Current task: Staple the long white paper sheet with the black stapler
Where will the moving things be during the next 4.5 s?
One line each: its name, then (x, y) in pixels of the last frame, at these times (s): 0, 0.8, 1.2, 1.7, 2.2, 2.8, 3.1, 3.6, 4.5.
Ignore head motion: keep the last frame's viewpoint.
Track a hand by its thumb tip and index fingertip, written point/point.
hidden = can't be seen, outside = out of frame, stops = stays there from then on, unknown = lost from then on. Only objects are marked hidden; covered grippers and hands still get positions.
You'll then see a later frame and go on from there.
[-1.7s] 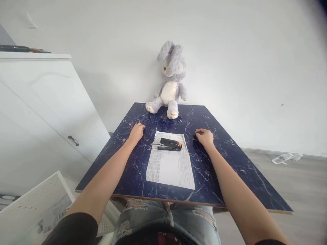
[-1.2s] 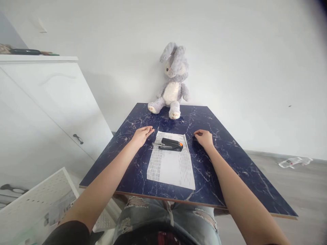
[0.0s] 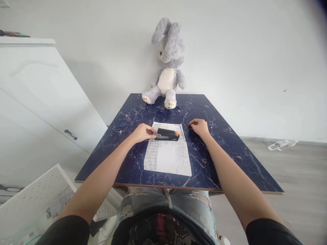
black stapler: (167, 135) (167, 135) (165, 134) (186, 126) (186, 133) (173, 137) (171, 138) (166, 141) (167, 128)
long white paper sheet: (168, 149) (168, 149) (168, 149) (166, 149) (163, 145) (159, 147) (159, 147) (158, 146) (135, 149)
left hand: (157, 137)/(157, 134) (152, 138)/(155, 135) (156, 138)/(156, 134) (167, 139)/(169, 131) (167, 143)/(172, 133) (173, 149)/(174, 135) unknown
right hand: (193, 125)/(189, 124) (193, 124)/(189, 123) (162, 138)/(162, 134) (183, 129)/(183, 126) (182, 137)/(184, 135) (169, 140)/(169, 140) (168, 130)/(170, 139) (168, 136)/(171, 139) (168, 130)/(169, 130)

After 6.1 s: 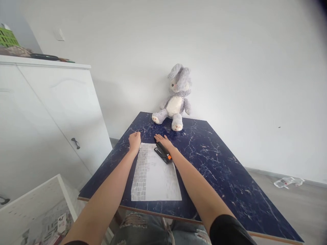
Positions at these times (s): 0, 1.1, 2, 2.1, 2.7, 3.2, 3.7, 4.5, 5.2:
black stapler: (163, 152) (163, 152) (163, 152) (163, 152) (156, 149) (184, 155) (186, 157) (175, 151) (179, 155)
left hand: (139, 134)/(139, 138) (146, 142)/(145, 142) (146, 142)/(146, 143) (146, 142)/(145, 143) (147, 141)/(147, 143) (168, 156)/(170, 154) (163, 147)/(166, 146) (166, 144)/(165, 146) (174, 152)/(170, 148)
right hand: (158, 142)/(154, 138) (158, 139)/(157, 136) (167, 142)/(163, 137) (160, 140)/(155, 136) (158, 154)/(156, 145) (182, 159)/(176, 149) (183, 161)/(176, 151) (180, 154)/(171, 148) (176, 155)/(172, 150)

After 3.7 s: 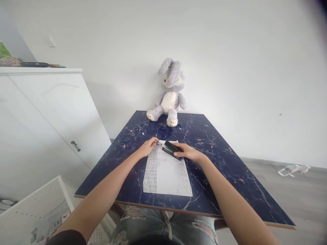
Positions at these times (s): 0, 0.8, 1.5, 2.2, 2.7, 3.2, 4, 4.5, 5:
black stapler: (173, 150) (165, 146) (167, 149) (172, 150) (172, 150) (169, 148) (168, 148) (168, 149) (171, 150)
small strip of staples: (143, 133) (143, 133) (143, 133) (144, 134) (145, 135) (154, 137) hidden hidden hidden
left hand: (156, 143)/(159, 141) (157, 140)/(157, 142) (163, 146)/(160, 143) (145, 138)/(145, 133) (145, 138)/(148, 135) (157, 137)/(157, 136) (159, 145)/(160, 143) (160, 148)/(161, 147) (156, 148)/(158, 146)
right hand: (173, 155)/(167, 146) (171, 148)/(162, 143) (165, 149)/(161, 144) (200, 140)/(200, 139) (195, 138)/(191, 134) (165, 150)/(165, 145) (166, 150)/(165, 146) stops

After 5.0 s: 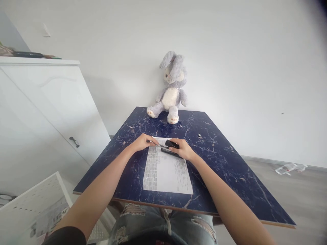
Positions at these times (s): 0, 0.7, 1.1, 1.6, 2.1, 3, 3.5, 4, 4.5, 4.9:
black stapler: (172, 148) (198, 145) (185, 151) (179, 155) (178, 155) (171, 153) (172, 157) (168, 141) (185, 145) (187, 148)
long white paper sheet: (167, 165) (167, 164) (162, 164) (162, 159) (162, 160) (162, 161) (164, 160) (164, 162) (192, 168) (200, 170)
left hand: (157, 146)/(159, 144) (172, 160)/(174, 148) (172, 161)/(176, 152) (171, 159)/(174, 150) (171, 168)/(177, 154) (174, 169)/(180, 155) (174, 170)/(179, 153) (157, 134)/(159, 140) (155, 133)/(155, 141) (146, 127)/(143, 136)
right hand: (169, 148)/(168, 145) (194, 143)/(192, 140) (182, 152)/(179, 149) (181, 164)/(177, 159) (178, 162)/(176, 158) (173, 149)/(173, 153) (176, 157)/(179, 158) (171, 142)/(174, 142) (189, 149)/(190, 147) (201, 135)/(200, 132)

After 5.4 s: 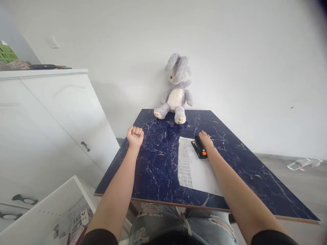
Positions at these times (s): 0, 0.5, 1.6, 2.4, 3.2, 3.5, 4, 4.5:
black stapler: (199, 147) (199, 147) (199, 147) (152, 142) (186, 147) (183, 153) (185, 156) (181, 150)
long white paper sheet: (199, 165) (154, 162) (155, 162) (155, 162) (184, 163) stops
left hand: (132, 125)/(133, 135) (129, 126)/(130, 135) (137, 126)/(135, 135) (138, 127)/(136, 135) (171, 137)/(173, 139) (168, 140)/(172, 141) (173, 145)/(177, 144) (167, 135)/(169, 135)
right hand: (200, 136)/(197, 135) (160, 132)/(157, 129) (155, 134)/(152, 131) (152, 145)/(151, 135) (185, 150)/(179, 141) (182, 156)/(174, 148) (191, 165)/(177, 153) (183, 154)/(174, 146)

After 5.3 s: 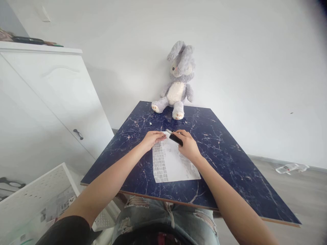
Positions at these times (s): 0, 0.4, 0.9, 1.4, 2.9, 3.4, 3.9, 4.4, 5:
black stapler: (176, 139) (174, 147) (176, 148) (176, 148) (174, 144) (174, 145) (173, 146) (178, 147) (211, 156)
long white paper sheet: (174, 157) (175, 157) (175, 157) (175, 157) (175, 157) (175, 157) (175, 157) (182, 160) (212, 166)
small strip of staples: hidden hidden (178, 133) (205, 131) (208, 129) (208, 129) (208, 129) (208, 129) hidden
left hand: (165, 133)/(165, 133) (168, 132)/(167, 126) (167, 131)/(164, 131) (152, 131)/(154, 126) (166, 143)/(169, 142) (165, 144)/(167, 144) (168, 145)/(169, 141) (161, 131)/(160, 132) (152, 122)/(152, 127)
right hand: (182, 143)/(173, 134) (173, 150)/(171, 144) (181, 135)/(180, 134) (206, 136)/(206, 132) (173, 147)/(172, 143) (173, 147)/(172, 143) (173, 147)/(171, 144) (179, 149)/(178, 146) (206, 132)/(204, 129)

